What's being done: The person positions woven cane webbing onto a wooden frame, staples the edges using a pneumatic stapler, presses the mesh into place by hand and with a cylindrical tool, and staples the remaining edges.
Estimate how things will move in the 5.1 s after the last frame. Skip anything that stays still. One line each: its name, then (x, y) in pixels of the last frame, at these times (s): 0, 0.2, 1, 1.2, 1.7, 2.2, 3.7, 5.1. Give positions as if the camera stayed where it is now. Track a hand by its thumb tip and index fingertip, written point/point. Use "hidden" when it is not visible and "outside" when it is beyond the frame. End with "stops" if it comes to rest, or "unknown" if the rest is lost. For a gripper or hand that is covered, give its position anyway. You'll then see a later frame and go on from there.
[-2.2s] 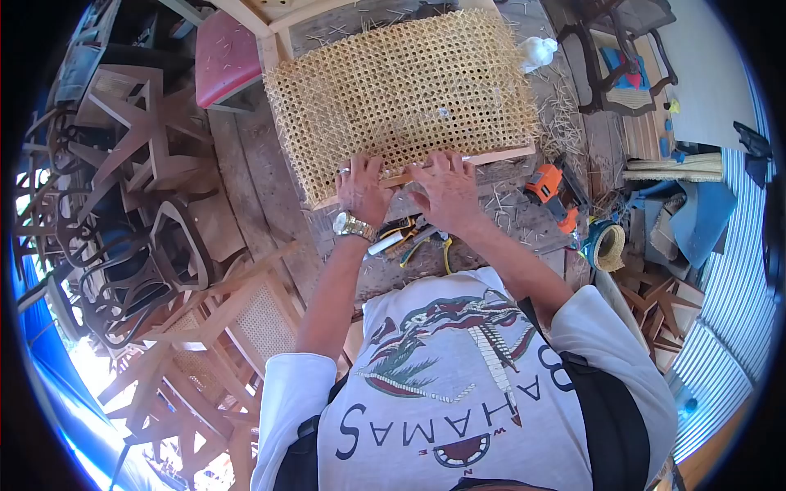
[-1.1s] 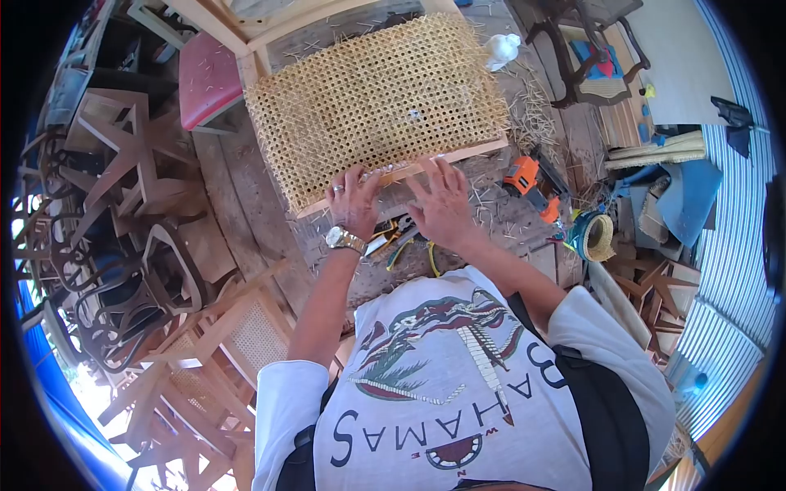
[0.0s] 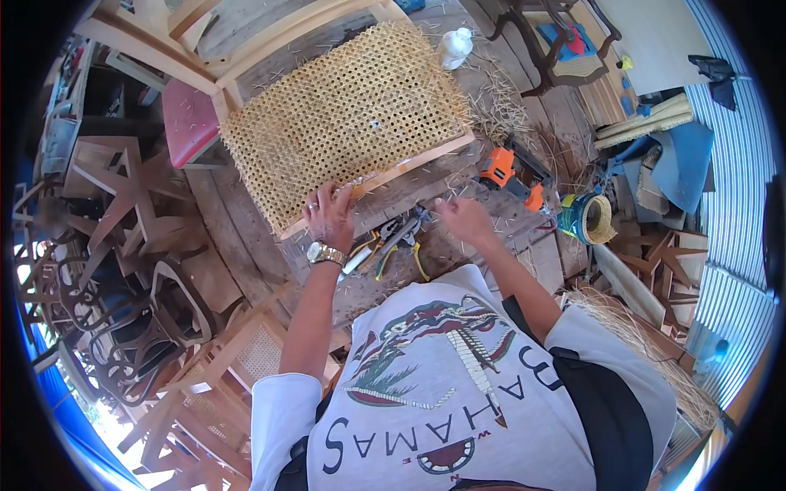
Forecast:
orange pneumatic stapler: (511, 173) (511, 172) (509, 185) (440, 181) (407, 191) (401, 193) (425, 193) (409, 185)
right hand: (444, 208)/(456, 191) (499, 192)/(516, 173) (495, 194)/(504, 187) (429, 197)/(434, 185) (396, 205)/(395, 191) (388, 211)/(391, 199) (409, 214)/(413, 203) (398, 205)/(400, 194)

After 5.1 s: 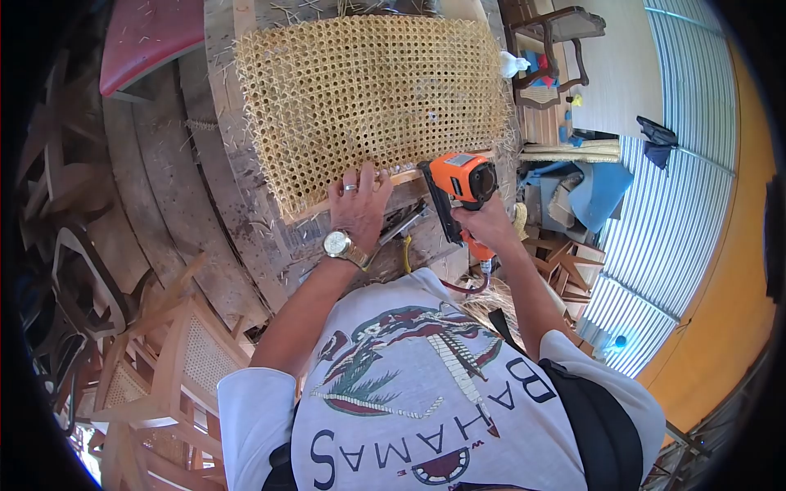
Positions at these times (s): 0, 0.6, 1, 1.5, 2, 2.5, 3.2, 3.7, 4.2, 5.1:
orange pneumatic stapler: (459, 193) (489, 244) (487, 204) (481, 201) stops
right hand: (457, 213)/(454, 201) (481, 260)/(485, 250) (488, 222)/(497, 198) (484, 225)/(490, 196) stops

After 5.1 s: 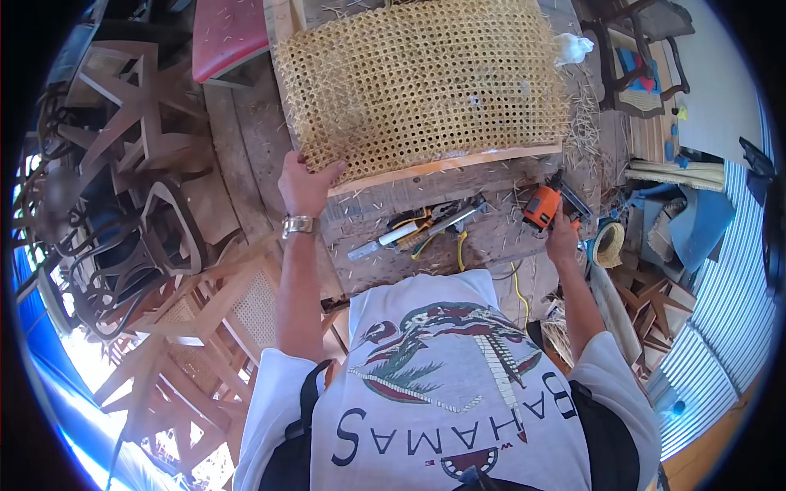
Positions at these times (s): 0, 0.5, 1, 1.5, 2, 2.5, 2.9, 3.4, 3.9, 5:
left hand: (343, 165)/(308, 158) (342, 165)/(306, 153) (354, 170)/(320, 150) (389, 188)/(399, 170) (404, 190)/(399, 166) (410, 191)/(411, 161) (408, 192)/(412, 161) (404, 189)/(408, 161) (400, 193)/(397, 169) (387, 179)/(379, 159)
right hand: (553, 231)/(562, 198) (501, 221)/(519, 189) (405, 198)/(406, 160) (509, 150)/(547, 129) (544, 130)/(562, 123) (550, 136)/(567, 129) (544, 133)/(560, 137) (545, 135)/(557, 129) (416, 193)/(412, 165) (409, 189)/(402, 168)

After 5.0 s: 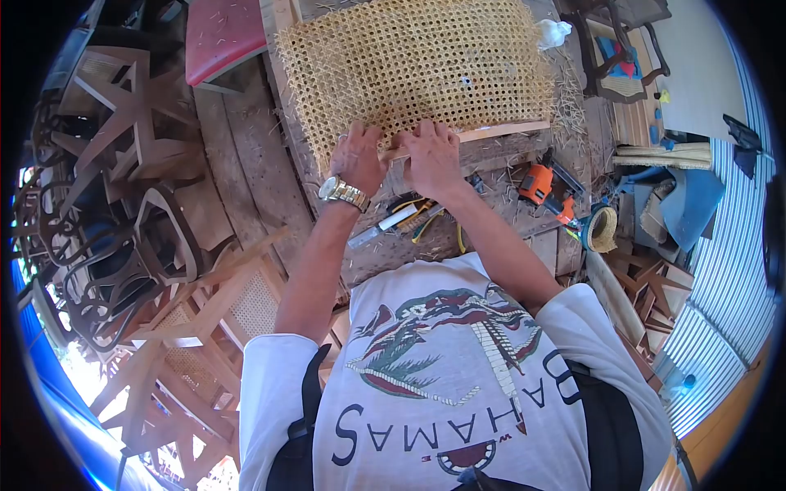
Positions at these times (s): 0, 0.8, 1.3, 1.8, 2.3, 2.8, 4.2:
orange pneumatic stapler: (548, 188) (548, 188) (548, 188) (548, 185) (548, 186) (483, 172) (443, 159)
woven cane webbing sheet: (418, 74) (419, 73) (417, 73) (417, 76) (418, 74) (408, 72) (398, 71)
right hand: (409, 165)/(401, 146) (421, 154)/(413, 136) (419, 150)/(412, 133) (537, 199)/(551, 176) (548, 206)/(557, 195) (483, 194)/(481, 185) (447, 182)/(446, 167)

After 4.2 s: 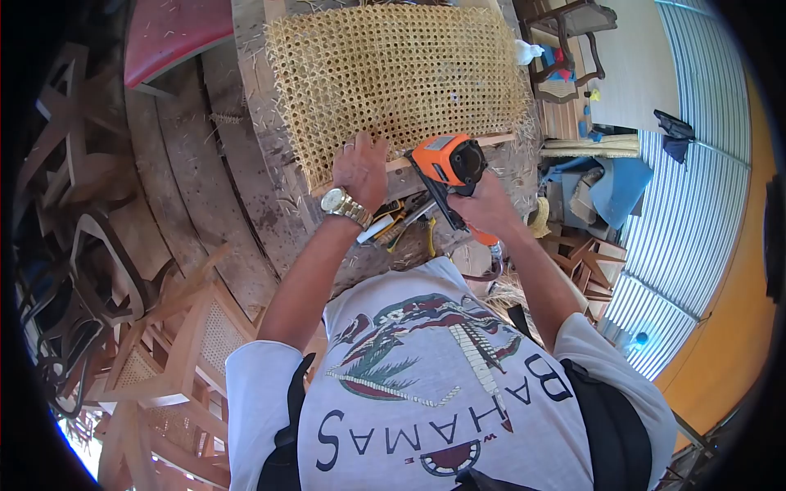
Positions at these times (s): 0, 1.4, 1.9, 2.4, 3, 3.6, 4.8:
orange pneumatic stapler: (448, 177) (422, 184) (421, 184) (414, 189) (409, 186) (405, 184) (384, 187)
left hand: (377, 160)/(379, 152) (357, 178)/(378, 152) (360, 175)/(375, 150) (339, 167)/(288, 147) (324, 177)/(295, 168) (323, 174)/(298, 166) (322, 156)/(292, 153)
right hand: (451, 198)/(446, 183) (428, 207)/(424, 195) (425, 207)/(423, 194) (418, 214)/(414, 202) (414, 212)/(412, 202) (415, 211)/(412, 200) (396, 215)/(395, 204)

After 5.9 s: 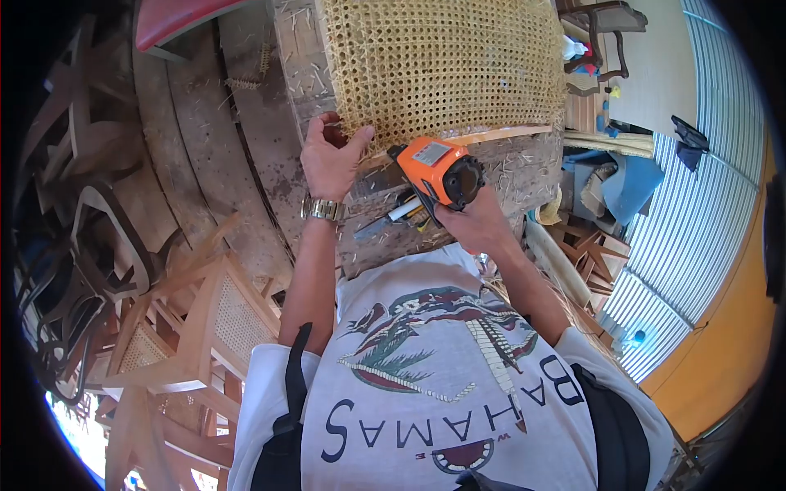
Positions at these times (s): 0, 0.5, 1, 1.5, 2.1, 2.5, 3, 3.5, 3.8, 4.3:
orange pneumatic stapler: (438, 178) (431, 178) (426, 180) (426, 178) (428, 179) (421, 181) (427, 180) (414, 179) (407, 179) (525, 231)
woven cane webbing sheet: (442, 66) (437, 66) (438, 65) (440, 66) (435, 66) (437, 67) (446, 66) (439, 64) (445, 61) (470, 76)
left hand: (372, 128)/(339, 119) (373, 129)/(338, 120) (372, 129)/(337, 120) (371, 131)/(338, 119) (370, 130)/(338, 119) (370, 130)/(338, 119) (372, 130)/(337, 118) (371, 130)/(337, 119) (371, 129)/(338, 118) (369, 173)/(348, 155)
right hand: (438, 206)/(435, 191) (432, 207)/(428, 193) (424, 208)/(423, 193) (428, 208)/(425, 194) (426, 208)/(423, 194) (420, 209)/(420, 197) (431, 211)/(427, 200) (419, 212)/(419, 201) (415, 213)/(418, 198) (518, 248)/(519, 235)

